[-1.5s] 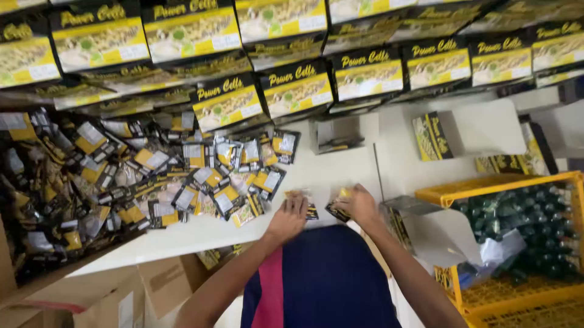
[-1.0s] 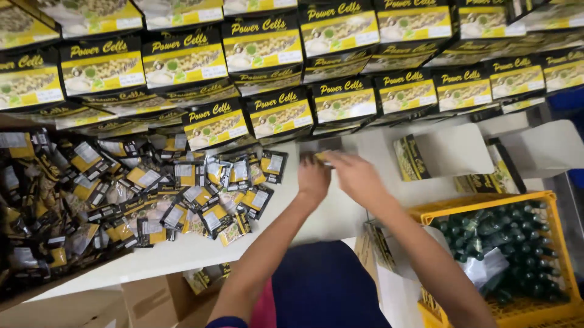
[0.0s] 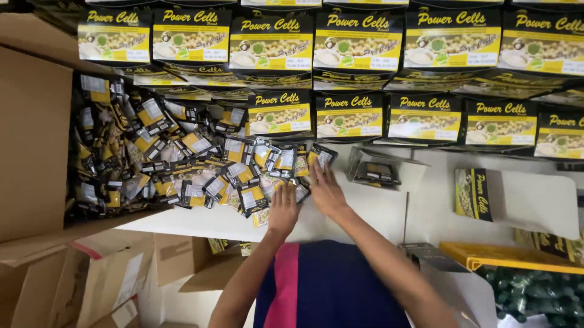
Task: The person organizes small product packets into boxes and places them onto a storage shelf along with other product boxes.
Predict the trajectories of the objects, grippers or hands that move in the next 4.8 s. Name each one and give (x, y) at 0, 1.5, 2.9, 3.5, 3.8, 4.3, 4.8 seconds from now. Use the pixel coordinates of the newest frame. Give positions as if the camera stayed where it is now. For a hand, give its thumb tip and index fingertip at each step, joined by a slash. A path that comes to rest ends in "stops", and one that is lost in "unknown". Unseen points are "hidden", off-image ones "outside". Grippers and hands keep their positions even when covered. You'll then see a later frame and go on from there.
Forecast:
black and yellow Power Cells box: (376, 170) (376, 170) (380, 177) (389, 181) stops
small black and yellow packet: (294, 190) (338, 219) hidden hidden hidden hidden hidden
small black and yellow packet: (320, 158) (366, 209) (382, 177) hidden hidden hidden hidden
small black and yellow packet: hidden hidden (279, 186) (295, 193) (324, 215) (329, 216) (363, 174)
small black and yellow packet: hidden (310, 165) (310, 165) (329, 188) (353, 217) (357, 229) (385, 183)
left hand: (302, 204)/(291, 185) (334, 231)/(338, 208) (359, 216)/(365, 203) (300, 202)/(298, 201) (329, 231)/(308, 205) (320, 224)/(324, 206) (371, 191)/(367, 177)
right hand: (320, 192)/(314, 172) (356, 220)/(372, 196) (392, 189)/(386, 179) (331, 218)/(331, 201) (344, 229)/(349, 204) (365, 234)/(369, 220) (395, 200)/(395, 182)

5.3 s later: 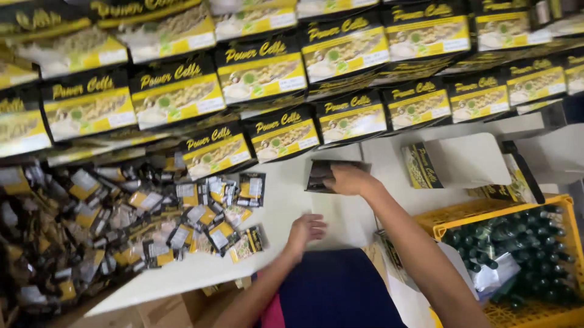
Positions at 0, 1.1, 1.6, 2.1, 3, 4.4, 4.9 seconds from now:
small black and yellow packet: hidden (250, 213) (277, 215) (283, 225) (315, 178) hidden hidden
small black and yellow packet: (251, 190) (251, 190) (298, 226) (307, 254) (324, 184) (389, 186) (339, 175)
left hand: (310, 215)/(322, 218) (259, 215)/(254, 206) (280, 245)/(274, 225) (296, 254)/(294, 221) (326, 186)/(322, 179) (341, 193)/(332, 173) (333, 230)/(334, 226)
right hand: (334, 187)/(335, 171) (287, 222)/(284, 209) (305, 233)/(308, 225) (305, 255)/(310, 227) (336, 185)/(326, 174) (389, 188)/(385, 172) (332, 182)/(326, 169)

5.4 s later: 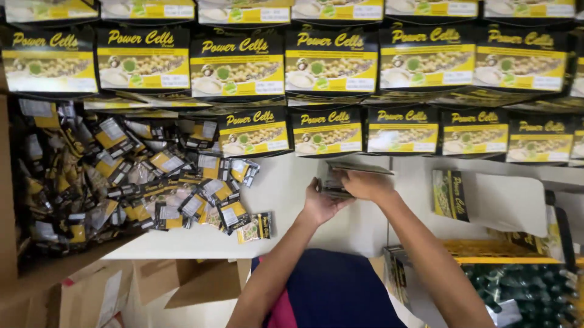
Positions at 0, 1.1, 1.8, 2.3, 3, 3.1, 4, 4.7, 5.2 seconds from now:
small black and yellow packet: (255, 228) (255, 228) (255, 228) (255, 228) (255, 228) (255, 228) (255, 228) (267, 225) (320, 222)
small black and yellow packet: (234, 215) (234, 215) (234, 215) (234, 215) (234, 215) (234, 215) (234, 215) (239, 214) (279, 219)
left hand: (317, 176)/(345, 177) (334, 232)/(336, 213) (326, 226)/(334, 202) (328, 223)/(335, 202) (329, 223)/(338, 196) (328, 224)/(337, 197) (330, 224)/(338, 197) (244, 228)/(238, 214) (273, 231)/(273, 227)
right hand: (343, 179)/(347, 178) (368, 218)/(366, 201) (357, 214)/(357, 206) (356, 211)/(359, 196) (351, 213)/(347, 198) (351, 212)/(348, 196) (348, 213)/(350, 188) (275, 250)/(260, 232) (336, 228)/(336, 224)

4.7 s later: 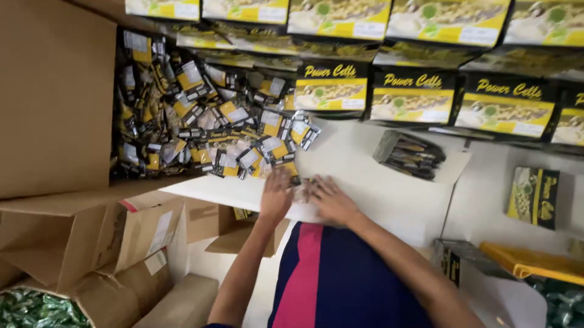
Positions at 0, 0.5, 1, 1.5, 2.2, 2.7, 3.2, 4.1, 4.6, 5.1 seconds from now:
black and yellow Power Cells box: (411, 155) (411, 155) (411, 155) (411, 155) (411, 155) (411, 155) (417, 150) (402, 166) stops
small black and yellow packet: (308, 190) (361, 199) (361, 198) (369, 205) (467, 226) (444, 145) hidden hidden hidden hidden
small black and yellow packet: (286, 173) (324, 187) (333, 193) (335, 181) (437, 161) hidden hidden hidden hidden hidden
small black and yellow packet: hidden hidden hidden hidden hidden hidden hidden (273, 182) (328, 204) (337, 208)
small black and yellow packet: hidden hidden hidden hidden hidden hidden hidden (304, 149) (359, 209) (377, 226)
left hand: (289, 188)/(285, 173) (315, 197)/(314, 194) (339, 205)/(336, 177) (343, 205)/(338, 175) (407, 184)/(426, 160) (399, 159)/(399, 141) (422, 176)/(412, 138) (280, 167)/(277, 156) (326, 209)/(310, 185) (328, 217)/(337, 201)
right hand: (315, 215)/(303, 195) (377, 207)/(378, 203) (350, 209)/(364, 181) (351, 227)/(363, 201) (462, 227)/(466, 215) (454, 167)/(448, 152) (420, 155)/(422, 147) (306, 149)/(315, 146) (348, 236)/(357, 218) (373, 230)/(380, 221)

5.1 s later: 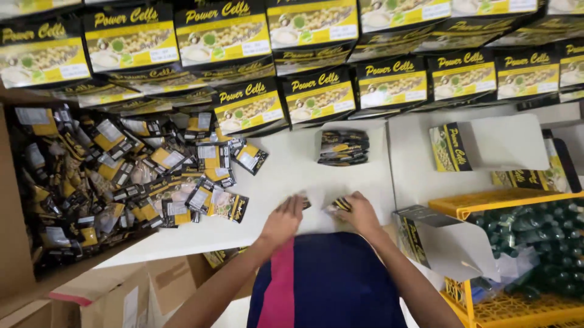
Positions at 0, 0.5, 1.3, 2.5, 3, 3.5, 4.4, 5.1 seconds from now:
black and yellow Power Cells box: (343, 148) (343, 148) (347, 134) (345, 164) (338, 154) (344, 152) (343, 162) (343, 162)
small black and yellow packet: (299, 202) (336, 137) hidden hidden hidden hidden hidden hidden
small black and yellow packet: (339, 207) (376, 147) hidden hidden hidden hidden hidden hidden
small black and yellow packet: (230, 206) (230, 206) (230, 206) (230, 206) (230, 206) (230, 206) (255, 187) (345, 162)
left hand: (293, 214)/(297, 196) (344, 145)/(343, 128) (343, 144)/(334, 132) (317, 183)/(312, 154) (316, 181)/(307, 153) (318, 179)/(308, 152) (270, 195)/(255, 184) (300, 202)/(284, 178)
right hand: (338, 212)/(341, 202) (389, 159)/(388, 146) (360, 132)/(356, 126) (353, 160)/(351, 155) (348, 165)/(349, 139) (322, 175)/(330, 150) (390, 189)/(387, 182) (345, 201)/(344, 207)

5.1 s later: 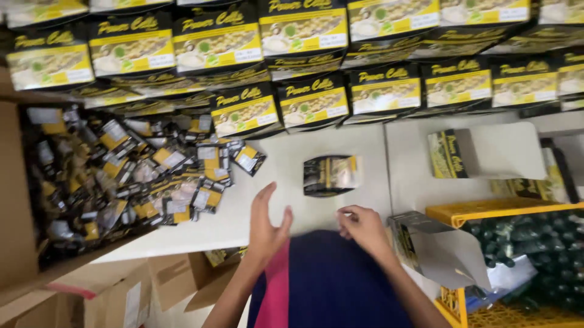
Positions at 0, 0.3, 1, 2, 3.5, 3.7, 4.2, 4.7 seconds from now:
left hand: (291, 212)/(275, 187) (297, 191)/(290, 174) (314, 181)/(312, 156) (308, 178)/(310, 172) (317, 186)/(315, 183) stops
right hand: (338, 212)/(336, 218) (314, 198)/(333, 170) (340, 183)/(364, 147) (320, 191)/(334, 162) (321, 195)/(328, 159) (319, 192)/(324, 162) (326, 204)/(324, 185) (322, 202)/(320, 187)

